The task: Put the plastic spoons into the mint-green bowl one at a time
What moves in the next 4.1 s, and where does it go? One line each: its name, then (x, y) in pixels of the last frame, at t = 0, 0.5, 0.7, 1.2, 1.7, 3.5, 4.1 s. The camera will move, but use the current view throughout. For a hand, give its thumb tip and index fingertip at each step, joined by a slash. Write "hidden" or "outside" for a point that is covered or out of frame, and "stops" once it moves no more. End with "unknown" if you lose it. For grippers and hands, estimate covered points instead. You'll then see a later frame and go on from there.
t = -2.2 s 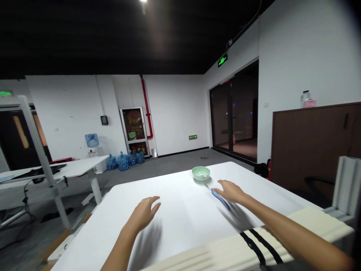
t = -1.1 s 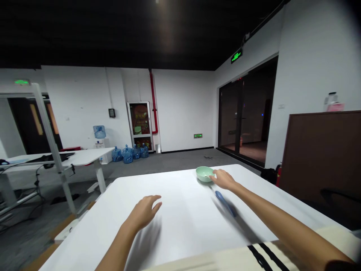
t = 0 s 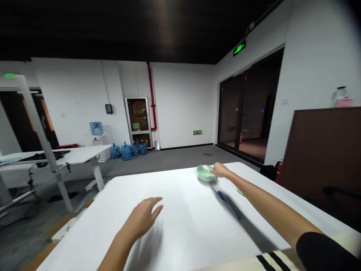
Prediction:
beige plastic spoon: (210, 169) (220, 185) (219, 194) (222, 203) stops
blue plastic spoon: (228, 205) (228, 205) (228, 205) (228, 205) (228, 205) hidden (194, 208)
right hand: (212, 172)/(215, 175) (224, 193)/(228, 198) (224, 203)/(226, 206) (226, 211)/(230, 212) (225, 213)/(227, 211) unknown

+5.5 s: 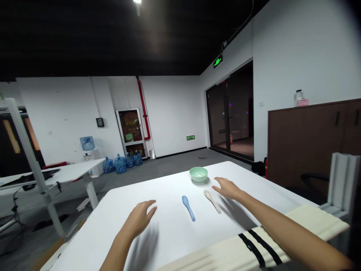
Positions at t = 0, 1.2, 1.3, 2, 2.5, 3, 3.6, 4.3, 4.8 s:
beige plastic spoon: (212, 201) (212, 201) (212, 201) (212, 201) (212, 201) (212, 200) (205, 184) (201, 176) (200, 176)
right hand: (213, 187)/(214, 180) (214, 187)/(215, 181) (214, 187)/(215, 182) (214, 187)/(215, 182) (213, 191)/(215, 188) (212, 202)/(218, 201) (207, 187)/(210, 190) (200, 176)/(203, 173) (200, 172)/(204, 172)

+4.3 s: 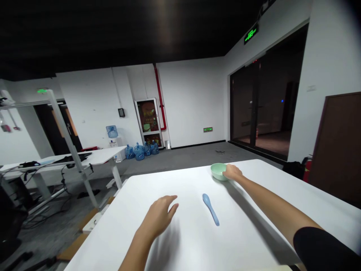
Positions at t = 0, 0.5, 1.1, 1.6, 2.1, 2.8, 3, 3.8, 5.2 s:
beige plastic spoon: (224, 173) (224, 173) (228, 176) (228, 176) (228, 176) (224, 172) (225, 167) (262, 183) (270, 200)
right hand: (223, 173)/(227, 170) (226, 170)/(230, 170) (240, 194)/(240, 184) (241, 192)/(242, 184) (227, 169)/(231, 171) (224, 174)/(226, 172) (227, 169)/(231, 170) (263, 186)/(267, 191) (271, 205)/(275, 205)

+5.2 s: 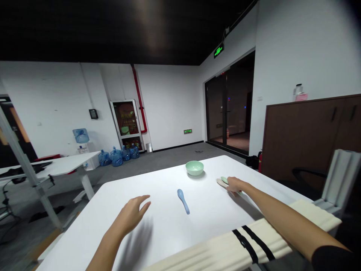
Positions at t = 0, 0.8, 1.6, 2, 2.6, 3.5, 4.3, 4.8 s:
light green plastic spoon: (228, 182) (229, 182) (230, 183) (225, 176) (205, 190) (206, 194) stops
right hand: (229, 191)/(232, 191) (228, 191)/(230, 190) (234, 188)/(234, 184) (228, 181)/(230, 180) (209, 195)/(212, 197) (209, 200)/(212, 199) (209, 175)/(212, 170) (219, 179)/(220, 172)

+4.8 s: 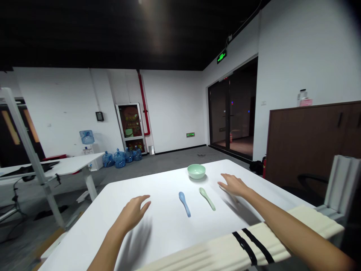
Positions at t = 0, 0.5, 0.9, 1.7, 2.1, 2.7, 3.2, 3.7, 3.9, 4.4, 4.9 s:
beige plastic spoon: (225, 190) (225, 190) (228, 191) (207, 170) (199, 171) (198, 172) stops
right hand: (219, 182)/(220, 175) (222, 183)/(225, 180) (227, 193)/(233, 192) (212, 174)/(214, 174) (202, 172)/(204, 172) (201, 168)/(204, 170) (211, 181)/(214, 171) (213, 187)/(216, 177) (213, 187)/(216, 178) (214, 187)/(217, 179) (205, 174)/(208, 172)

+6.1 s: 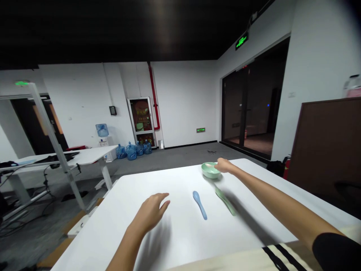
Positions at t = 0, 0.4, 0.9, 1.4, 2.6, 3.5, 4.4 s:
beige plastic spoon: (213, 166) (208, 187) (207, 201) (207, 204) (209, 207) stops
blue plastic spoon: (200, 205) (200, 205) (200, 205) (200, 205) (198, 202) (248, 189) (252, 193)
right hand: (214, 169)/(218, 170) (211, 194)/(216, 197) (212, 207)/(214, 209) (213, 213)/(215, 214) (202, 206)/(205, 206) (256, 196)/(258, 199) (261, 203)/(263, 205)

